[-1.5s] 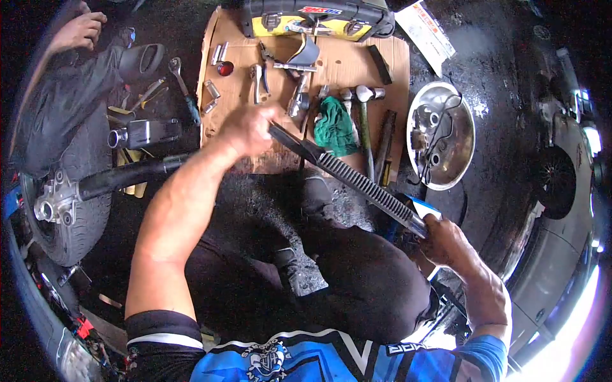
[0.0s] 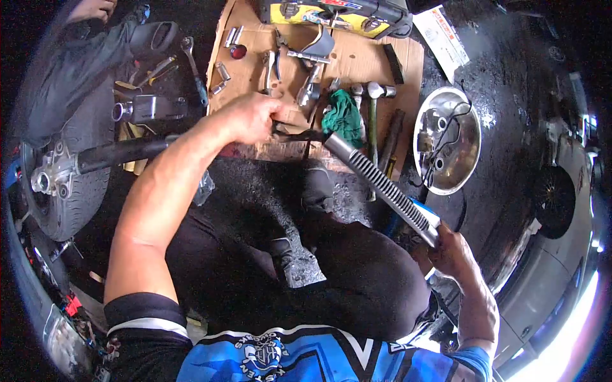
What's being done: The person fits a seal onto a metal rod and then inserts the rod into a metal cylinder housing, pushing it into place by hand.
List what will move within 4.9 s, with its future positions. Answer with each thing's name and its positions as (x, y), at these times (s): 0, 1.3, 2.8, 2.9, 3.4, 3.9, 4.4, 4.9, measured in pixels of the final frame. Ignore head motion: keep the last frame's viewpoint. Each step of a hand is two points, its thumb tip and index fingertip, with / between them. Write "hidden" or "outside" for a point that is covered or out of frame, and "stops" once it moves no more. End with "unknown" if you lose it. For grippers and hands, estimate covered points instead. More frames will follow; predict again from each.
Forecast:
toothed steel rack rod: (382, 186) (385, 131) (308, 101) (313, 98) (305, 112) (309, 133) (280, 148) (226, 190)
black cylinder housing with aluminium end: (110, 156) (110, 156) (110, 156) (110, 156) (118, 155) (117, 165) (82, 220) (75, 292)
black plastic wrap strip: (298, 135) (363, 156) (162, 203) stops
left hand: (265, 123)/(277, 115) (353, 170)/(355, 162) (150, 209)/(137, 193) (146, 205)/(138, 195) (94, 148)/(103, 143) (84, 159)/(91, 155) (39, 254)/(39, 236) (63, 304)/(55, 287)
right hand: (431, 247)/(436, 230) (401, 235)/(410, 221) (356, 191)/(357, 174) (361, 190)/(362, 172) (362, 193)/(361, 177) (372, 204)/(376, 187) (374, 201)/(371, 185) (370, 202)/(366, 189)

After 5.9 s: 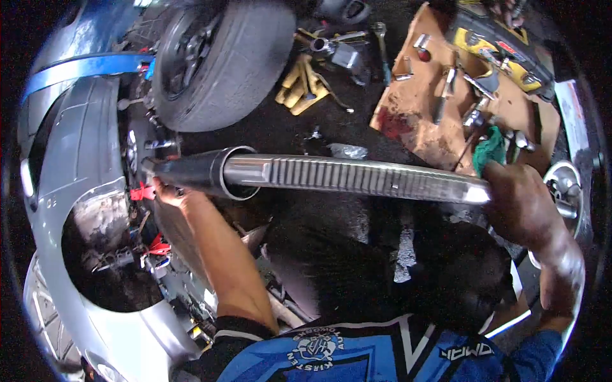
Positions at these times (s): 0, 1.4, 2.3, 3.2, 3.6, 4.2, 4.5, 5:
toothed steel rack rod: (368, 178) (423, 124) (451, 106) (443, 101) (444, 96) (452, 99) (450, 101) (439, 115)
black cylinder housing with aluminium end: (196, 172) (136, 165) (141, 126) (205, 77) (202, 69) (179, 72) (147, 88) (137, 122)
right hand: (495, 194)/(497, 184) (363, 137)/(348, 113) (453, 145)/(454, 119) (438, 130)/(446, 121) (440, 128)/(448, 120) (441, 131)/(448, 123) (440, 135)/(444, 123) (439, 144)/(445, 132)

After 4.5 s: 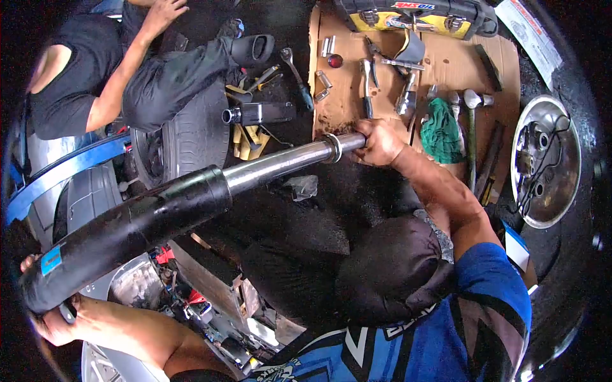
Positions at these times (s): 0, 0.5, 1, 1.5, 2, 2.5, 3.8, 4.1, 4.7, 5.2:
toothed steel rack rod: (285, 163) (284, 178) (293, 174) (310, 168) (314, 167) (326, 164) (480, 242) hidden hidden hidden
black cylinder housing with aluminium end: (124, 231) (130, 245) (142, 232) (162, 217) (177, 206) (193, 195) (303, 202) (218, 213) (203, 142) (212, 138)
right hand: (358, 149)/(358, 135) (360, 158)/(361, 144) (351, 161)/(352, 149) (343, 167)/(341, 151) (336, 168)/(332, 151) (343, 169)/(339, 151) (491, 215)/(504, 201) (363, 179)/(358, 160) (313, 125)/(307, 111) (319, 124)/(314, 110)

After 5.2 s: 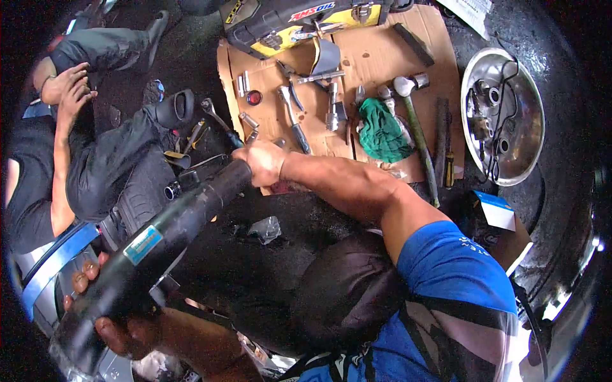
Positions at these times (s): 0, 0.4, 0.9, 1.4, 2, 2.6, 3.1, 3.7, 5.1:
black cylinder housing with aluminium end: (153, 244) (149, 220) (142, 242) (149, 228) (146, 206) (142, 203) (139, 223) (148, 221) (138, 209)
left hand: (99, 325)/(69, 287) (87, 320)/(56, 253) (61, 334)/(32, 285) unknown
right hand: (252, 176)/(242, 163) (249, 167)/(242, 153) (238, 188)/(226, 171) (252, 167)/(241, 153) (243, 162)/(235, 148) (245, 156)/(236, 141) (242, 176)/(230, 155) (249, 173)/(240, 155) (301, 143)/(290, 129)

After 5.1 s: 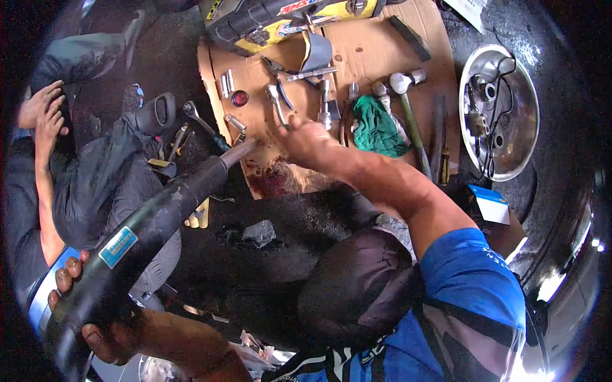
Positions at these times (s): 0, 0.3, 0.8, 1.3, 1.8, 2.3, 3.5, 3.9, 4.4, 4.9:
toothed steel rack rod: (238, 152) (233, 159) (237, 157) (234, 159) (229, 161) (238, 194) (288, 149) (324, 137) (295, 115) (317, 118)
black cylinder housing with aluminium end: (129, 244) (130, 249) (129, 243) (128, 246) (131, 249) (156, 287) (168, 240) (166, 282) (168, 250) (167, 270)
ratchet wrench with dark grip: (278, 110) (282, 93) (291, 83) stops
green rag: (379, 127) (379, 127) (373, 125) (290, 145) (305, 134) stops
left hand: (86, 327)/(53, 278) (96, 342)/(56, 286) (83, 323)/(52, 274) (85, 325)/(51, 275) (93, 343)/(54, 286) (87, 381)/(73, 367) (128, 366)/(56, 294) (156, 377)/(72, 317) (127, 349)/(62, 280) (157, 374)/(67, 297)
right hand: (293, 146)/(280, 131) (298, 116)/(294, 106) (380, 138)/(377, 124) (318, 168)/(309, 155) (238, 163)/(231, 155) (249, 191)/(245, 179) (280, 168)/(271, 148) (229, 281)/(189, 235) (209, 255)/(183, 226) (224, 261)/(190, 222)

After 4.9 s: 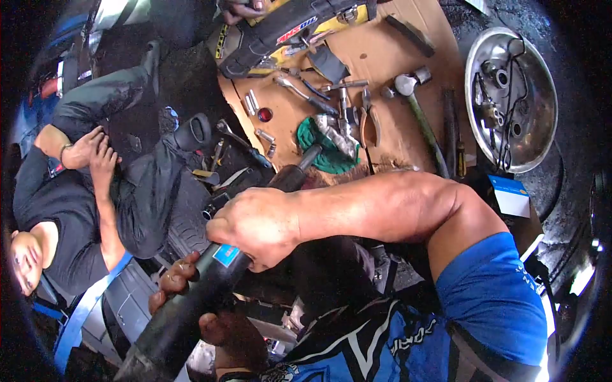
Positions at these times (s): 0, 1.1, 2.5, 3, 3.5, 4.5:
toothed steel rack rod: (309, 158) (305, 179) hidden hidden (340, 157) (338, 139)
black cylinder housing with aluminium end: (218, 267) (233, 257) (222, 260) (243, 216) (249, 237) (272, 211)
left hand: (209, 322)/(156, 289) (213, 334)/(169, 306) (203, 344)/(155, 328) (225, 272)/(179, 239) (243, 273)/(195, 247) unknown
right hand: (256, 259)/(231, 235) (303, 178)/(299, 167) (307, 184)/(299, 170) (316, 165)/(304, 146) (270, 246)/(250, 211) (282, 208)/(276, 188)

